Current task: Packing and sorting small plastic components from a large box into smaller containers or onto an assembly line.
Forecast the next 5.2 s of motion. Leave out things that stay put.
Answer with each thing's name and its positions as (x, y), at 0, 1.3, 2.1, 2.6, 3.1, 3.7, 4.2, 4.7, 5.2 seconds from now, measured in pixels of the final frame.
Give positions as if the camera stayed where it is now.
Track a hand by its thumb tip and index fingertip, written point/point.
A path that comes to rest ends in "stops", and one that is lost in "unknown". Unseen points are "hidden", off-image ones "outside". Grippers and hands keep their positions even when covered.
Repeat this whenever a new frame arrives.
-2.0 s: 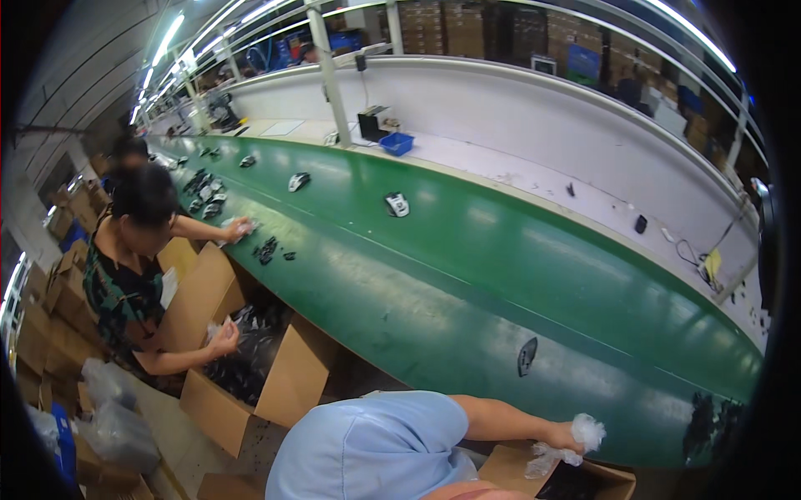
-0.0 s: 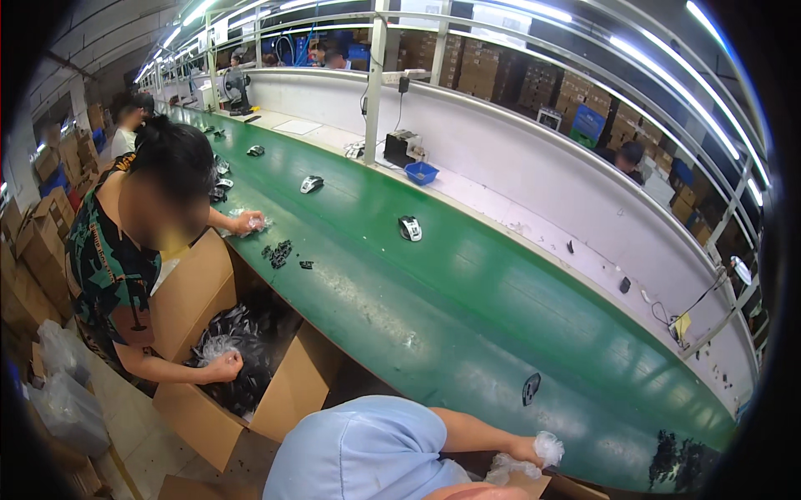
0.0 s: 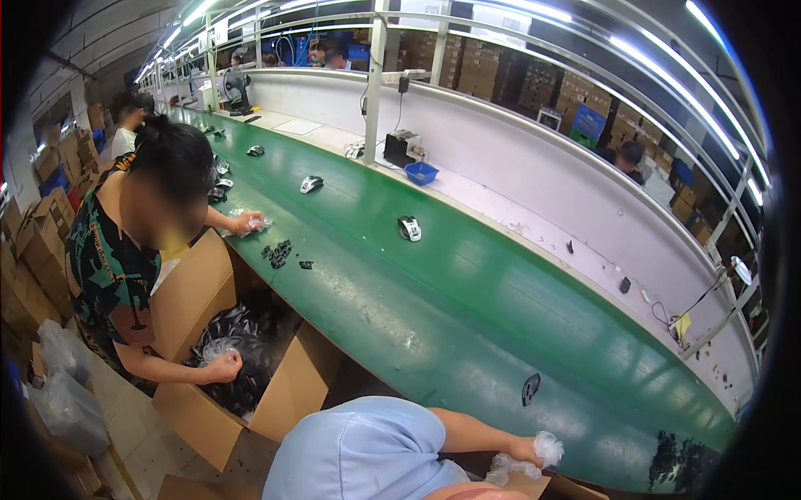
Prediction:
crumpled bundle of clear plastic bags: (543, 451) (540, 467) (526, 444) (518, 412) (515, 414) (515, 406) (510, 406) (515, 402) (515, 389)
left hand: (538, 466)/(545, 463) outside (536, 445)/(538, 450) (530, 408)/(536, 426) (525, 400)/(534, 416) (524, 391)/(534, 412) (517, 391)/(524, 405) (519, 387)/(531, 404) (522, 388)/(534, 402)
right hand: (568, 403)/(582, 392) (536, 345)/(543, 334) (541, 409)/(550, 403) (528, 415)/(526, 421) (534, 410)/(535, 412) (529, 411)/(533, 403) (527, 413)/(534, 405) (518, 414)/(534, 400) (503, 398)/(528, 384)

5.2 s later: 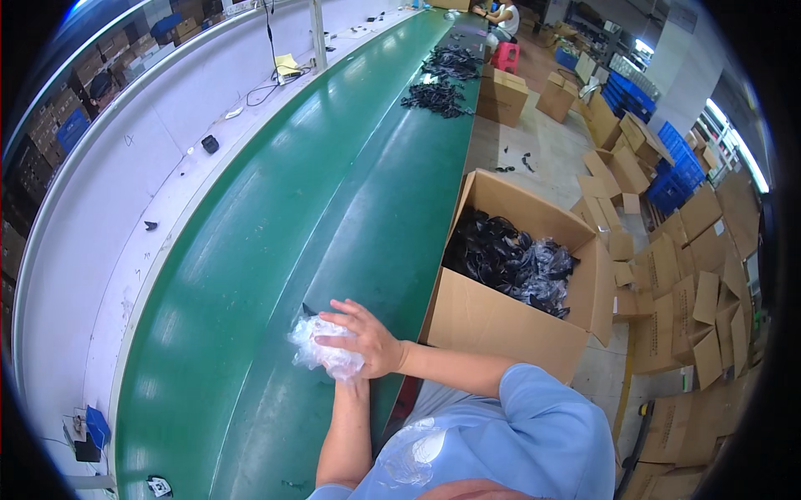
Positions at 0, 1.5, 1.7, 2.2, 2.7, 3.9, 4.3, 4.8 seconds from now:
crumpled bundle of clear plastic bags: (325, 346) (386, 298) (393, 294) (369, 329) (363, 326) stops
left hand: (322, 329)/(341, 309) (379, 306)/(371, 307) (388, 305)/(374, 303) (376, 321)/(367, 316) stops
right hand: (341, 368)/(321, 340) (389, 314)/(364, 312) (393, 314)/(368, 313) (367, 330)/(359, 310) (361, 328)/(351, 314) stops

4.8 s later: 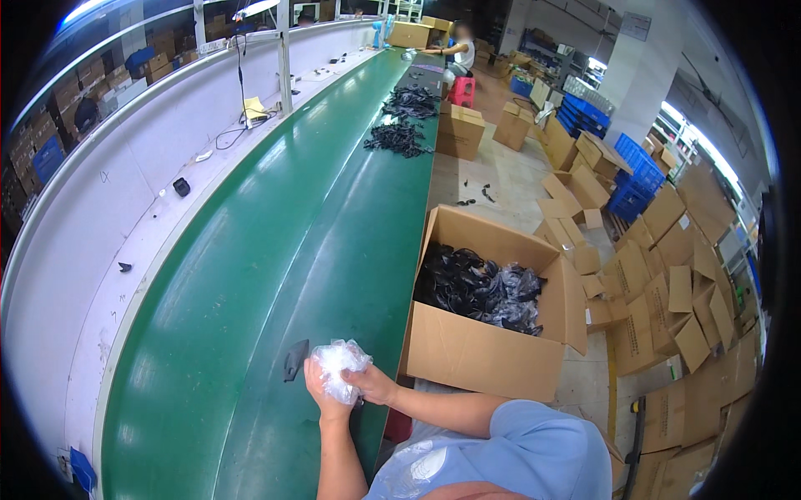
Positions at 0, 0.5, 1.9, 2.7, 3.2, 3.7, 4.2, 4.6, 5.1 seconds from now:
crumpled bundle of clear plastic bags: (339, 367) (341, 367) (341, 367) (341, 368) (337, 369) (361, 337) (359, 337) (358, 330) (357, 349)
left hand: (352, 361)/(344, 356) (351, 362)/(343, 356) (352, 363)/(343, 353) (352, 362)/(342, 359) (350, 363)/(341, 356) (363, 349)/(346, 344) (361, 342)/(346, 340) (359, 341)/(343, 338) (354, 356)/(341, 357)

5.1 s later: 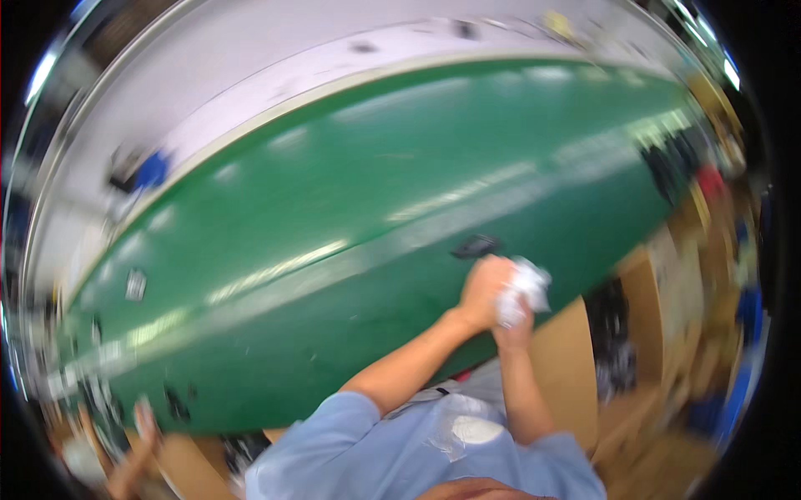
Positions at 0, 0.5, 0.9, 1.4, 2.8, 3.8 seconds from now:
crumpled bundle of clear plastic bags: (522, 289) (489, 293) (403, 267) (418, 293) (350, 306) (509, 289)
left hand: (521, 292)/(512, 283) (500, 288)/(502, 273) (426, 251)/(425, 247) (409, 283)/(413, 269) (363, 292)/(356, 295) (526, 295)/(516, 263)
right hand: (517, 293)/(512, 274) (499, 308)/(510, 268) (508, 305)/(498, 267) (492, 294)/(488, 280) (523, 311)/(523, 301) (614, 378)/(614, 375)

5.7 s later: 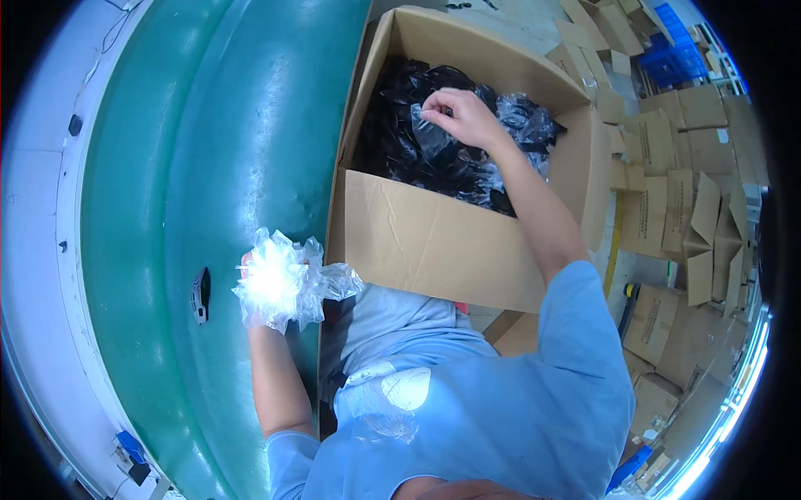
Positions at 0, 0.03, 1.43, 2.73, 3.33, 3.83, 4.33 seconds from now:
crumpled bundle of clear plastic bags: (280, 281) (280, 280) (291, 260) (278, 263) (275, 272) stops
small clear plastic bags: (431, 131) (430, 124) (491, 146) (513, 109) (490, 171) (511, 169) (505, 139)
left hand: (301, 260)/(279, 251) (300, 259)/(278, 250) (310, 242)/(292, 227) (295, 255)/(275, 230) (292, 263)/(270, 238) (294, 259)/(272, 231) (293, 260)/(272, 237)
right hand: (430, 113)/(430, 110) (438, 100)/(437, 97) (499, 101)/(489, 103) (534, 84)/(531, 92) (494, 163)/(494, 160) (506, 158)/(517, 156) (499, 124)/(502, 121)

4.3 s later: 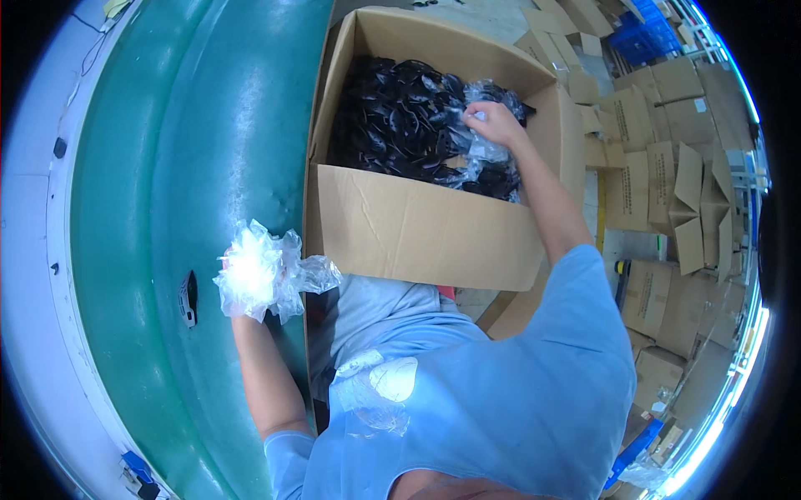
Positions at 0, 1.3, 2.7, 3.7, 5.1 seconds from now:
crumpled bundle of clear plastic bags: (262, 272) (257, 275) (259, 283) (246, 285) (248, 282)
small clear plastic bags: (476, 125) (447, 131) (464, 128) (450, 185) (487, 142)
right hand: (467, 110)/(470, 107) (471, 139)/(480, 136) (456, 104)/(457, 100) (447, 186)/(442, 176) (481, 141)/(486, 132)

